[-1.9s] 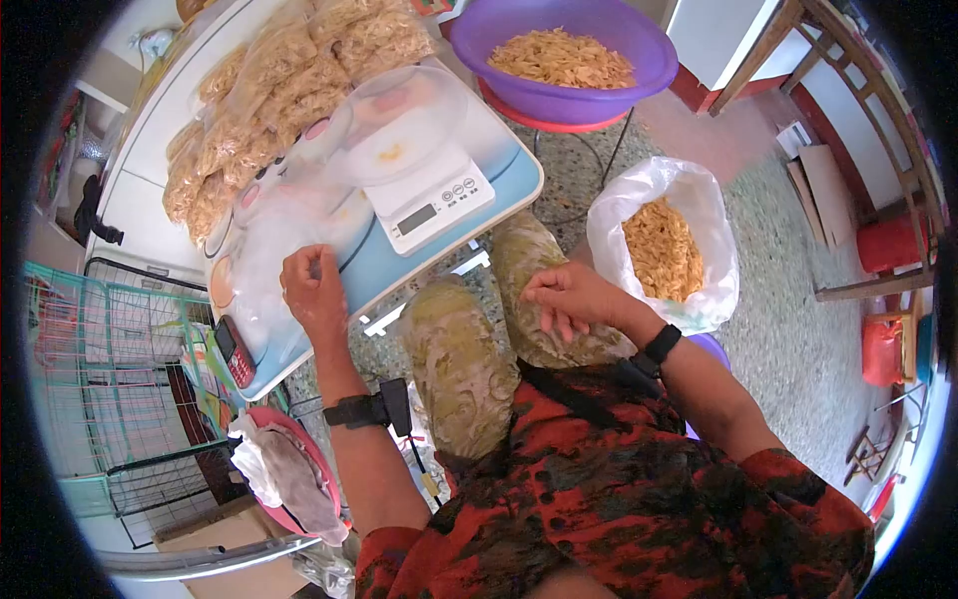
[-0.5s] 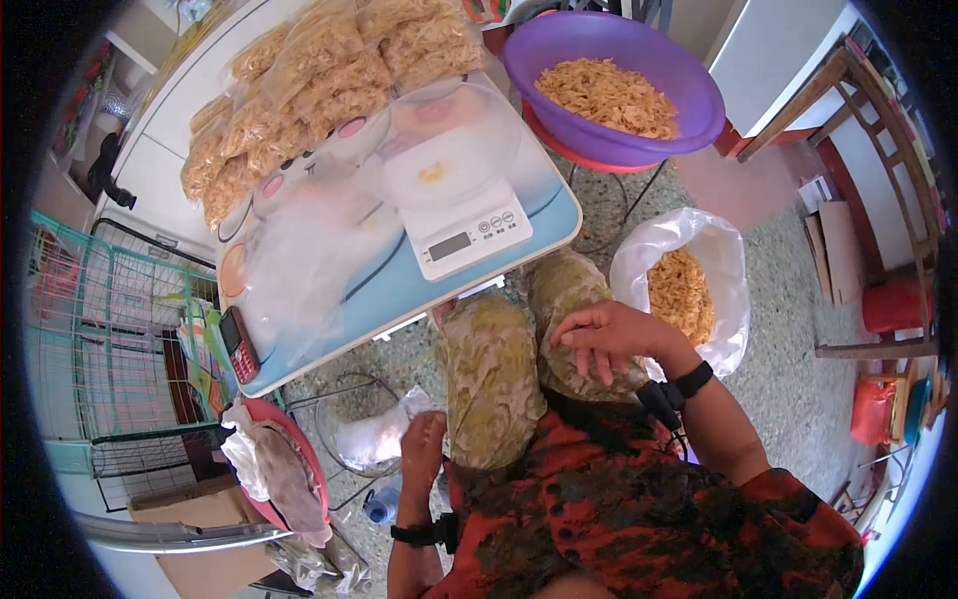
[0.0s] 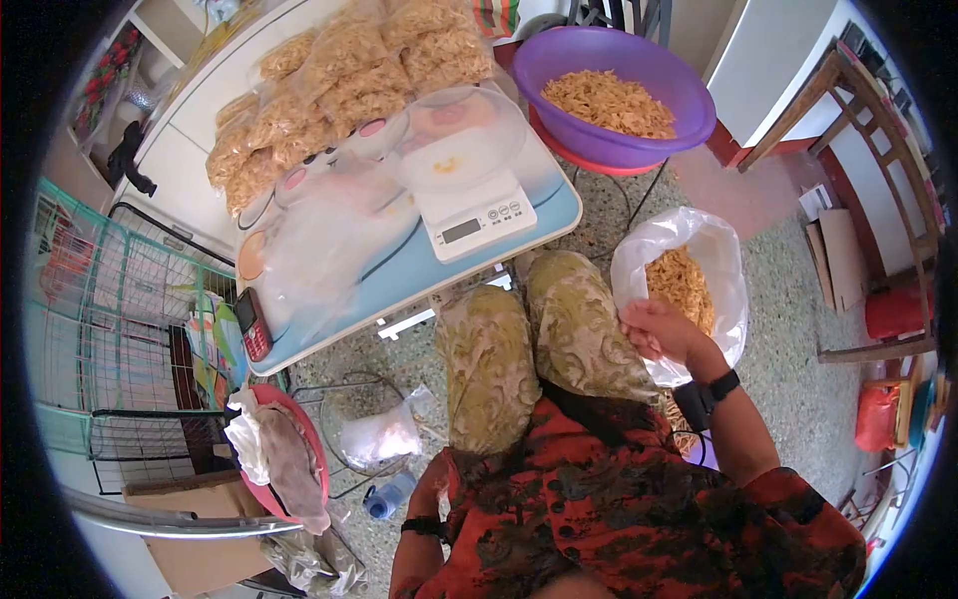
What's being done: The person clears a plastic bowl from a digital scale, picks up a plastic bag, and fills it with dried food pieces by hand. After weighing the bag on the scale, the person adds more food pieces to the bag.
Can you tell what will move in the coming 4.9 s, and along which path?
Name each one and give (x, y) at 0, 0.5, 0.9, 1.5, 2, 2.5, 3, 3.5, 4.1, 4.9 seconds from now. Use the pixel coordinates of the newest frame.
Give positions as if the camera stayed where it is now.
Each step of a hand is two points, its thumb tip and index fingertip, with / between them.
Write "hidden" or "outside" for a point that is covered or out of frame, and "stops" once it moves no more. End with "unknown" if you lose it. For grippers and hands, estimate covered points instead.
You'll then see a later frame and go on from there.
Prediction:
left hand: (469, 457)/(472, 450) (473, 459)/(477, 452) (460, 467)/(465, 463) (445, 388)/(452, 391) (452, 433)/(462, 433) (409, 309)/(409, 305) (413, 338)/(419, 367) (379, 197)/(393, 201) (374, 182)/(385, 173) (370, 189)/(392, 179)
right hand: (626, 316)/(626, 335) (663, 414)/(660, 406) (662, 414)/(654, 406) (645, 368)/(641, 364) (648, 391)/(642, 384) (634, 306)/(630, 311) (563, 319)/(560, 308) (565, 311)/(560, 301) (501, 133)/(506, 112) (494, 141)/(506, 119)

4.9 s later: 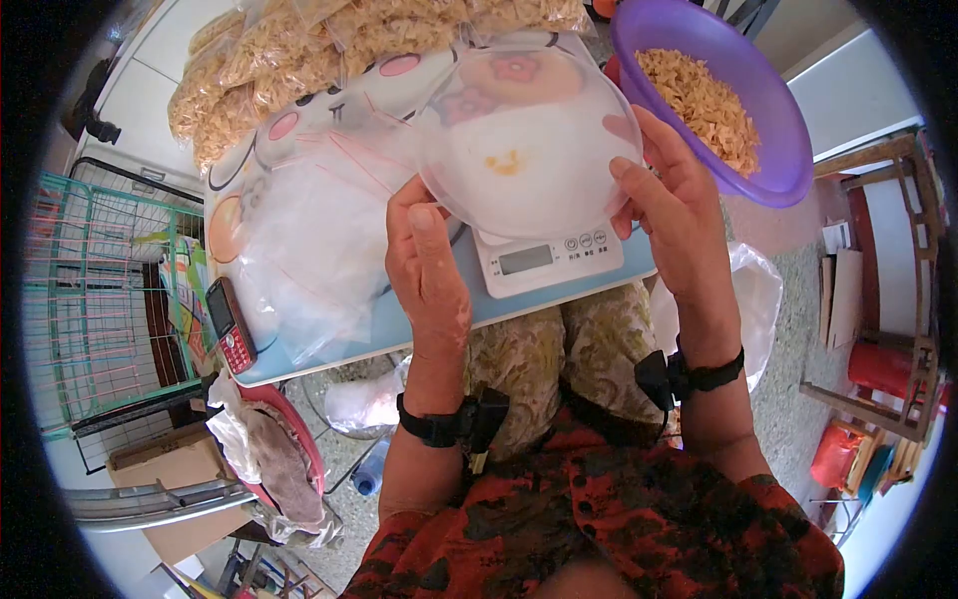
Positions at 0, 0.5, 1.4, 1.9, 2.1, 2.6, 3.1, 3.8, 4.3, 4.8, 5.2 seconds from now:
translucent plastic bowl: (528, 141) (529, 142) (532, 142) (475, 139) (473, 134) (491, 142) (491, 145) (502, 150) (485, 150) (502, 150) (520, 162)
left hand: (410, 208)/(438, 170) (410, 205)/(440, 190) (461, 210)/(466, 226) (393, 208)/(412, 211) (384, 203)/(408, 190) (387, 210)/(413, 195) (388, 210)/(411, 192) (391, 211)/(415, 187) (381, 207)/(407, 176) (373, 211)/(399, 175) (399, 213)/(423, 204)
right hand: (620, 164)/(629, 121) (649, 166)/(635, 150) (629, 195)/(620, 187) (615, 239)/(615, 219) (593, 267)/(595, 245) (581, 267)/(580, 253) (588, 262)/(583, 242) (661, 212)/(641, 229) stops

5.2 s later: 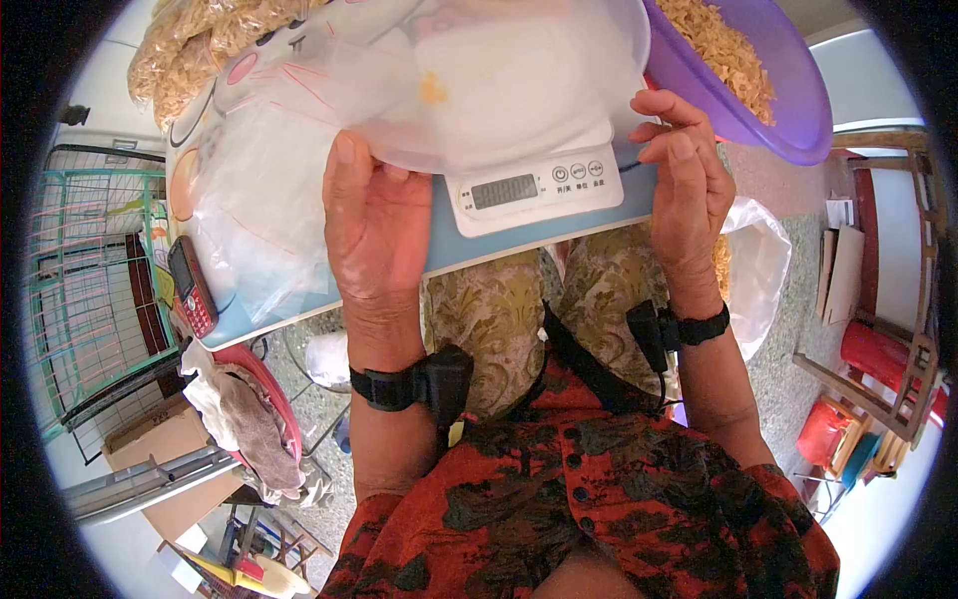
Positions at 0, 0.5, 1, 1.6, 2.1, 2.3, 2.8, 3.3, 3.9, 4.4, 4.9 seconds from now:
translucent plastic bowl: (494, 69) (498, 66) (501, 49) stops
left hand: (340, 137)/(369, 124) (342, 134)/(398, 133) (293, 144)/(367, 129) (314, 133)/(371, 137) (389, 127)/(405, 138) (390, 119)/(392, 157) (382, 140)/(382, 156) (340, 130)/(395, 113) (310, 132)/(376, 110) (316, 126)/(384, 102) (317, 127)/(388, 94)
right hand: (675, 138)/(647, 154) (679, 137)/(649, 147) (680, 134)/(651, 143) (679, 133)/(649, 158) (654, 170)/(648, 164) (634, 197)/(628, 175) (618, 203)/(613, 171) (608, 202)/(608, 174) (737, 257)/(723, 270) (662, 290)/(674, 261) (660, 307)/(667, 282)

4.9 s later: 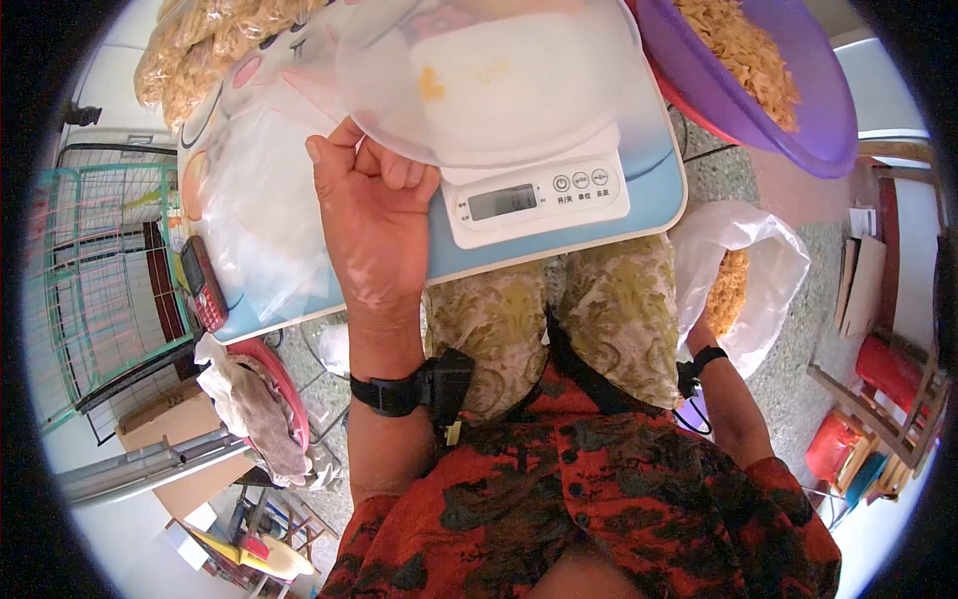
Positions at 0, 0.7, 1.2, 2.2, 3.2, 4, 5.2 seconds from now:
large handful of dried yellow food strips: hidden (735, 288) (777, 328) (781, 329) outside (431, 31) (483, 40)
left hand: (302, 145)/(374, 107) (313, 142)/(371, 118) (311, 149)/(361, 137) (321, 141)/(371, 131) (318, 145)/(364, 125) (316, 148)/(365, 129) (292, 152)/(360, 117)
right hand: (675, 311)/(683, 286) (733, 294)/(732, 277) (774, 337)/(776, 305) (789, 322)/(784, 304) unknown

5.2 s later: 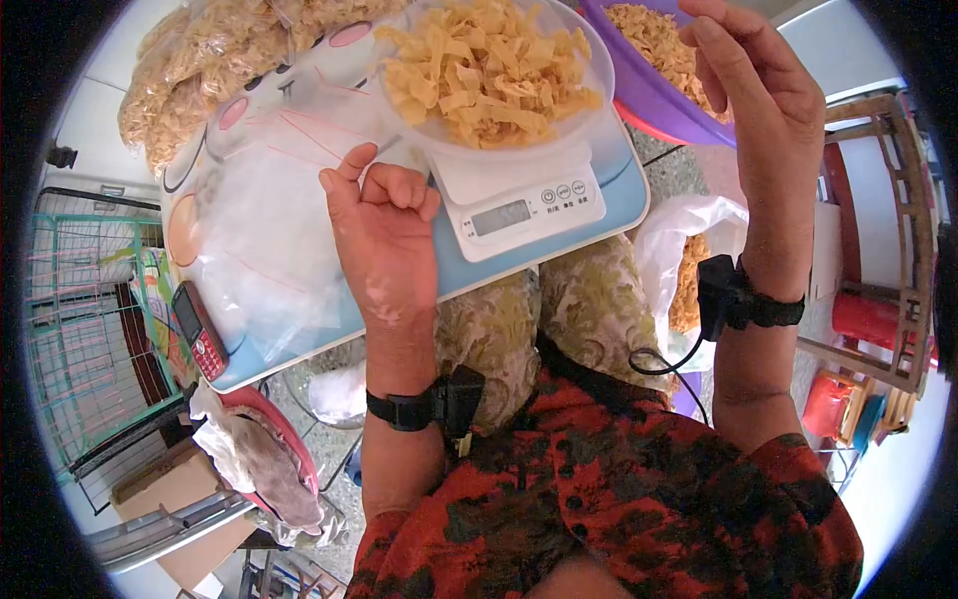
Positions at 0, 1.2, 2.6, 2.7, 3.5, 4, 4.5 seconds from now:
right hand: (705, 17)/(691, 10) (536, 32)/outside outside outside outside (782, 1)/outside (671, 97)/(663, 87)

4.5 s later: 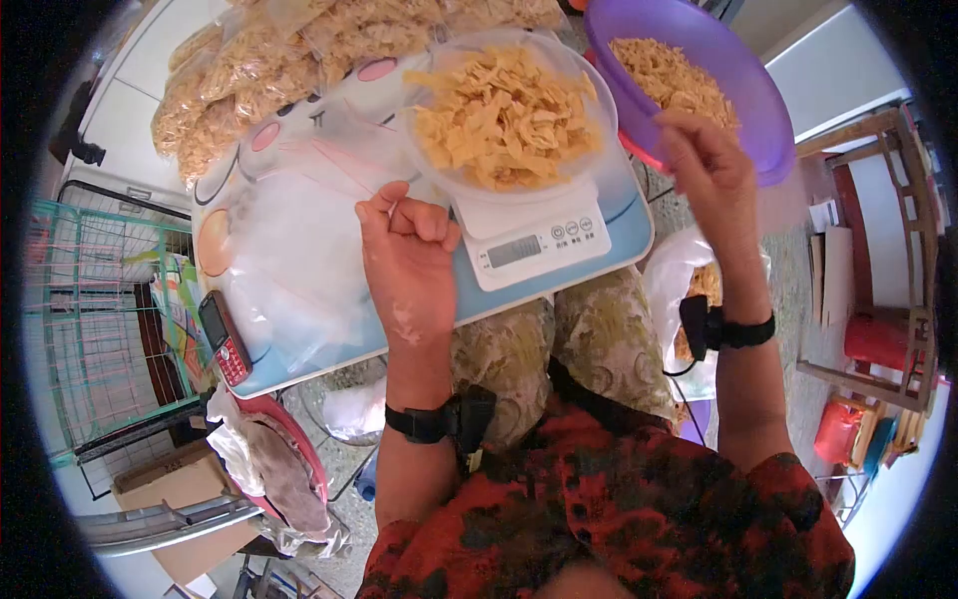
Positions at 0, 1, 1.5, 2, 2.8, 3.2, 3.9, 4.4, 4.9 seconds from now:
clear zip bag with red seal line: hidden hidden hidden (295, 240) (300, 248) (284, 254) (269, 321) (371, 397) (512, 539)
left hand: (355, 206)/(405, 184) (355, 207)/(408, 181) (373, 208)/(405, 187) (318, 245)/(285, 234) (262, 265)/(264, 262) (239, 275)/(243, 274) (212, 343)/(214, 332) (325, 436)/(327, 413) (355, 551)/(390, 460)
right hand: (671, 137)/(664, 127) (623, 174)/(618, 151) (615, 171)/(602, 139) (614, 175)/(605, 144) (617, 177)/(608, 147) (633, 189)/(629, 164) (352, 242)/(290, 301) (408, 337)/(337, 297) (565, 520)/(508, 500)

